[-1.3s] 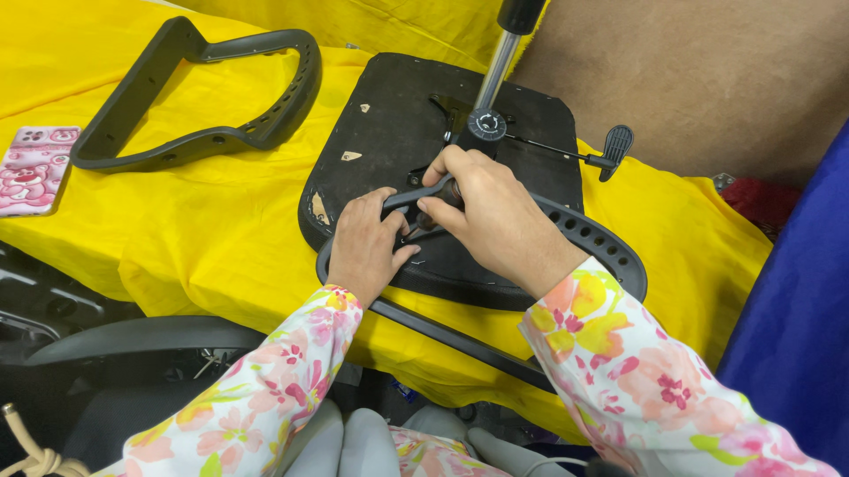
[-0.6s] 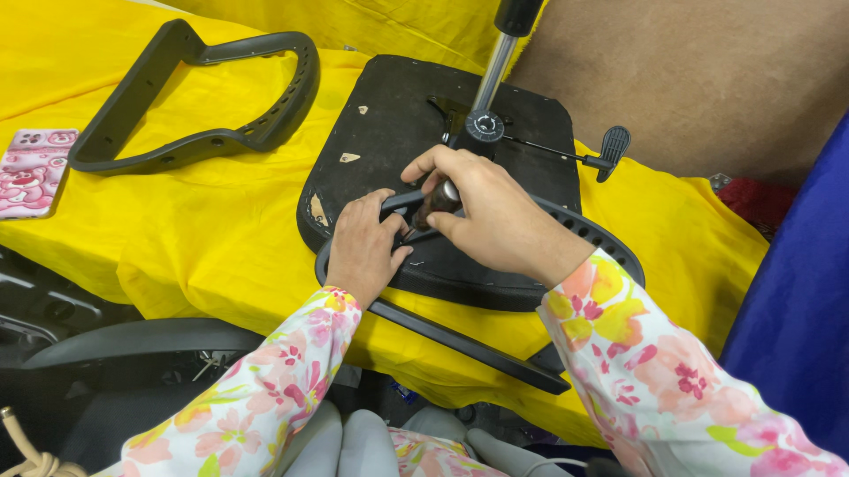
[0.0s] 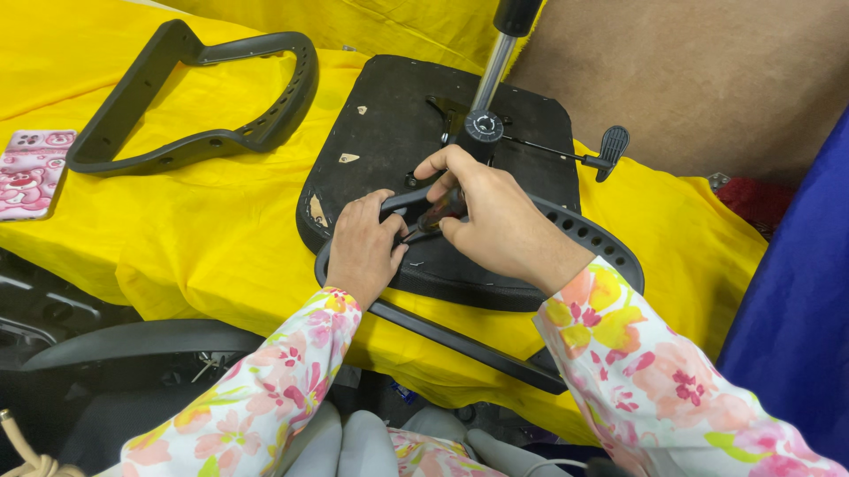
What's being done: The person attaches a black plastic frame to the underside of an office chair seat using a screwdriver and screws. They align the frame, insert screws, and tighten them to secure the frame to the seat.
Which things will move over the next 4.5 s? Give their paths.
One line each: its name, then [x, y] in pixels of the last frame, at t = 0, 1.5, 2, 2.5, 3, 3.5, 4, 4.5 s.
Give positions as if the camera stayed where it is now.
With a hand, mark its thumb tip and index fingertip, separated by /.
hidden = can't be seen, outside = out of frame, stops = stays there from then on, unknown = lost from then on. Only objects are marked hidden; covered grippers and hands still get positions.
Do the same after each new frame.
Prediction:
screwdriver with dark red handle: [434, 217] [431, 216] [432, 221] [433, 222] [501, 220] [487, 262] stops
right hand: [443, 225]/[425, 178] [438, 222]/[429, 190] [432, 215]/[437, 183] [441, 218]/[453, 190] [522, 229]/[521, 214] [522, 274]/[523, 262] stops

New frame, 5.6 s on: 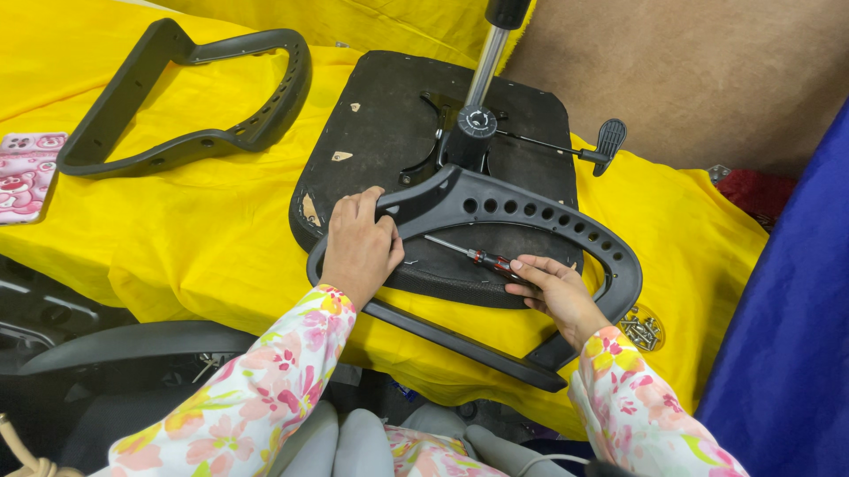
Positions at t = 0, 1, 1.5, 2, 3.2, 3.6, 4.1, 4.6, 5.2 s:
screwdriver with dark red handle: [486, 260] [485, 260] [485, 260] [484, 258] [440, 224] [431, 221] [418, 210] stops
right hand: [520, 265]/[516, 260] [520, 265]/[516, 262] [520, 262]/[515, 265] [516, 265]/[517, 258] [444, 231]/[456, 207] [430, 232]/[434, 204] [407, 215]/[415, 188] [413, 199]/[422, 173] [414, 211]/[412, 176]

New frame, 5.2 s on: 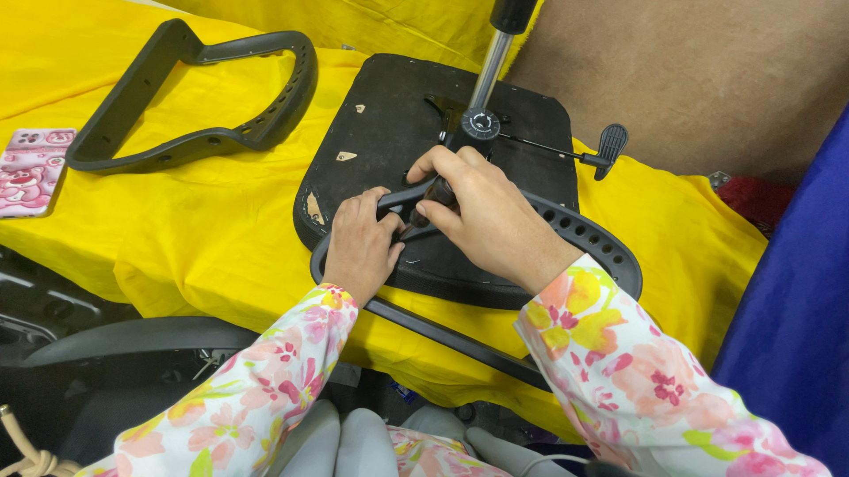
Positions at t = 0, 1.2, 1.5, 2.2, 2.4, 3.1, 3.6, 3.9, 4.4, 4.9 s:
screwdriver with dark red handle: [427, 208] [431, 220] [428, 222] [430, 215] [434, 212] [431, 216] [433, 215] [432, 221] [435, 220] [499, 244]
right hand: [420, 211]/[419, 176] [437, 230]/[416, 186] [434, 211]/[445, 182] [429, 233]/[423, 186] [419, 222]/[429, 183] [423, 214]/[444, 186] [412, 227]/[429, 184] [437, 235]/[420, 190] [432, 227]/[433, 200] [520, 276]/[517, 243]

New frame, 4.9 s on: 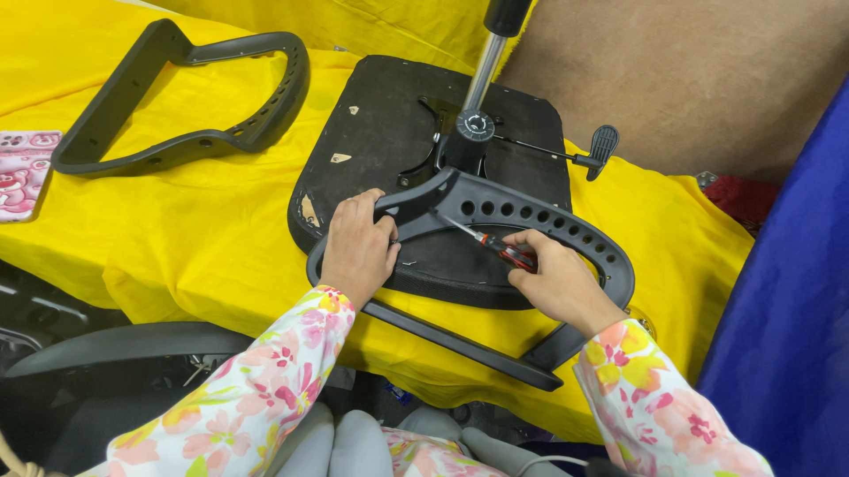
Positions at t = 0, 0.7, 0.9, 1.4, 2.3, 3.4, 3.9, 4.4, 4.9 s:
screwdriver with dark red handle: [494, 244] [472, 262] stops
left hand: [396, 248]/[390, 237] [399, 241]/[389, 229] [400, 241]/[389, 230] [391, 248]/[390, 235] [393, 238]/[388, 230] [390, 244]/[389, 235] [388, 240]/[389, 225] [390, 243]/[395, 224] [395, 242]/[403, 221]
right hand: [514, 275]/[511, 242] [503, 292]/[493, 265] [506, 289]/[486, 268] [507, 282]/[492, 260] [506, 287]/[492, 264] [509, 296]/[498, 272] stops

